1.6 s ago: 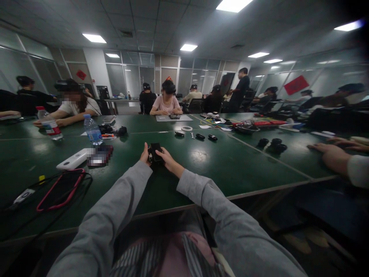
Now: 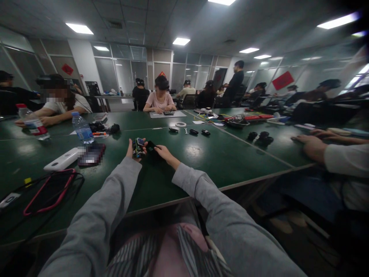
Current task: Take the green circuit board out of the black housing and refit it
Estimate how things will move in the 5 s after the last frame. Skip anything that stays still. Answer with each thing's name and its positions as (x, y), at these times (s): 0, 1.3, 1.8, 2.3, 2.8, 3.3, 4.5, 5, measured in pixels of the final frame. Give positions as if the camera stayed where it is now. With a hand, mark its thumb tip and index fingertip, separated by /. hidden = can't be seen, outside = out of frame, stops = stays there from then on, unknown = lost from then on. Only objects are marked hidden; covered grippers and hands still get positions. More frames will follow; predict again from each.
green circuit board: (138, 148) (139, 141) (153, 136) (156, 141) (150, 141) (152, 148) (238, 142) (238, 142)
black plastic housing: (152, 148) (149, 156) (149, 156) (149, 156) (149, 157) (149, 154) (234, 147) (234, 147)
left hand: (131, 139)/(145, 139) (129, 132)/(136, 133) (140, 128)/(145, 128) (145, 150)/(144, 145) (142, 161)/(147, 148) (140, 155)/(140, 145) (132, 153)/(133, 148) (132, 150)/(130, 145)
right hand: (155, 148)/(152, 148) (157, 135)/(163, 121) (155, 135)/(158, 129) (155, 136)/(156, 136) (148, 143)/(150, 135) (150, 152)/(150, 140) (236, 143)/(244, 139) (239, 143)/(244, 140)

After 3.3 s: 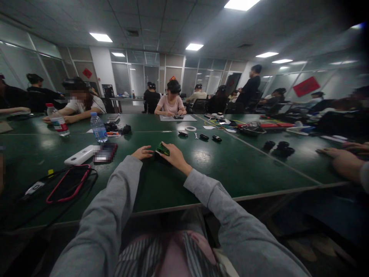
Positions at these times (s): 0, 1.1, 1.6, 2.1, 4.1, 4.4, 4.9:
green circuit board: (163, 150) (254, 151) (254, 151) (255, 151) hidden (235, 147) (159, 148)
black plastic housing: (160, 156) (249, 155) (250, 156) (250, 155) hidden (232, 151) (158, 153)
left hand: (151, 156)/(151, 147) (143, 154)/(144, 149) (143, 151)/(142, 146) (136, 141)/(129, 132) (142, 154)/(144, 154) (148, 152)/(150, 150) (154, 143)/(153, 141)
right hand: (161, 155)/(162, 143) (251, 152)/(261, 148) (255, 152)/(261, 148) (256, 152)/(259, 148) unknown

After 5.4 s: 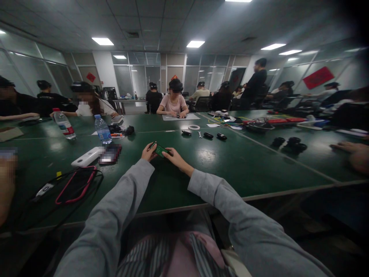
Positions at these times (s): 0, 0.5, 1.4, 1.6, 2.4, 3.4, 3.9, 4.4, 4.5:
green circuit board: (160, 151) (165, 154) (162, 158) (160, 159) (155, 152) (154, 151) (151, 144) (164, 141) (166, 141)
black plastic housing: (160, 155) (169, 158) (165, 151) (164, 153) (172, 147) (165, 154) stops
left hand: (157, 145)/(156, 142) (160, 146)/(160, 142) (158, 145)/(169, 147) (156, 145)/(167, 147) (148, 142)/(157, 144) (146, 141)/(157, 142) (142, 136)/(152, 136) (155, 135)/(160, 131) (157, 135)/(160, 130)
right hand: (164, 153)/(165, 149) (168, 151)/(167, 150) (163, 156)/(166, 147) (162, 157)/(164, 148) (173, 146)/(175, 144) (170, 151)/(168, 151) (165, 149)/(165, 138) (163, 147)/(168, 135) (164, 146)/(169, 135)

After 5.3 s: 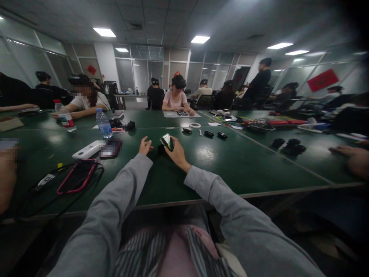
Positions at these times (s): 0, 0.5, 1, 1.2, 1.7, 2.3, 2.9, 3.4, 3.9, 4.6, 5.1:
green circuit board: (168, 142) (212, 139) (244, 146) (244, 145) (245, 148) (243, 147) (199, 134) (164, 145) (165, 148) (162, 151) (153, 148)
black plastic housing: (164, 150) (208, 147) (238, 151) (239, 150) (240, 150) (239, 150) (198, 139) (164, 150) (170, 151) (167, 148) (177, 144)
left hand: (151, 141)/(147, 137) (150, 142)/(147, 138) (151, 142)/(150, 139) (151, 142)/(150, 139) (154, 143)/(153, 140) (153, 143)/(153, 141) (162, 143)/(161, 140) (159, 141)/(158, 137) (163, 143)/(163, 140) (163, 141)/(166, 143) (150, 137)/(157, 141)
right hand: (166, 147)/(170, 137) (212, 144)/(217, 135) (242, 146)/(247, 141) (243, 145)/(249, 141) (245, 146)/(250, 142) (241, 148)/(248, 145) (200, 141)/(201, 133) (162, 149)/(166, 140) (168, 144)/(167, 145) (166, 146)/(165, 144) (175, 140)/(178, 140)

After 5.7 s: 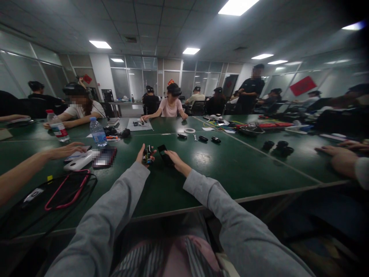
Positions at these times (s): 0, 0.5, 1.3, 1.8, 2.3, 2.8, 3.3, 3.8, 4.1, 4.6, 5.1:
green circuit board: (148, 155) (149, 154) (143, 149) (145, 148) (156, 142) (177, 145) (170, 144) (164, 153) (174, 152) (233, 148) (241, 149)
black plastic housing: (165, 155) (162, 155) (160, 161) (162, 161) (162, 161) (162, 161) (162, 161) (161, 160) (170, 159) (228, 153) (235, 155)
left hand: (145, 144)/(153, 147) (145, 144)/(154, 147) (136, 140)/(146, 141) (139, 140)/(144, 141) (148, 134)/(155, 130) (149, 142)/(151, 140) (147, 147)/(147, 146) stops
right hand: (165, 151)/(164, 152) (165, 155)/(161, 152) (164, 159)/(157, 156) (168, 149)/(163, 146) (155, 151)/(162, 135) (179, 137)/(178, 141) (166, 146)/(171, 144) (163, 159)/(166, 150) (174, 158)/(176, 146) (230, 149)/(238, 143) (237, 151)/(247, 145)

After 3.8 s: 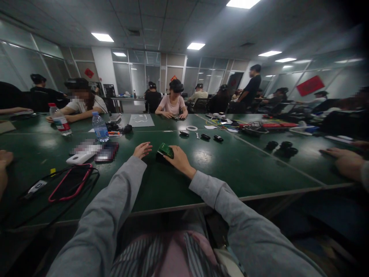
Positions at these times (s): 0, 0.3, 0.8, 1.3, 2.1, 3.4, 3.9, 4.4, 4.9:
green circuit board: (166, 150) (176, 149) (236, 146) (244, 149) (244, 152) (156, 147) (158, 150) stops
black plastic housing: (163, 156) (173, 156) (230, 151) (237, 154) (239, 155) (160, 152) (163, 154) (162, 153) (162, 146)
left hand: (149, 144)/(149, 143) (150, 145)/(150, 144) (150, 146)/(149, 144) (149, 146)/(150, 145) (149, 146)/(151, 145) (152, 144)/(151, 139) (157, 144)/(158, 143) (157, 142)/(162, 147) (155, 142)/(158, 144)
right hand: (165, 156)/(168, 147) (176, 155)/(178, 144) (233, 148)/(241, 142) (240, 150)/(250, 144) (240, 154)/(247, 149) (163, 146)/(160, 147) (162, 148)/(163, 147) (159, 153)/(162, 147) (161, 150)/(165, 143)

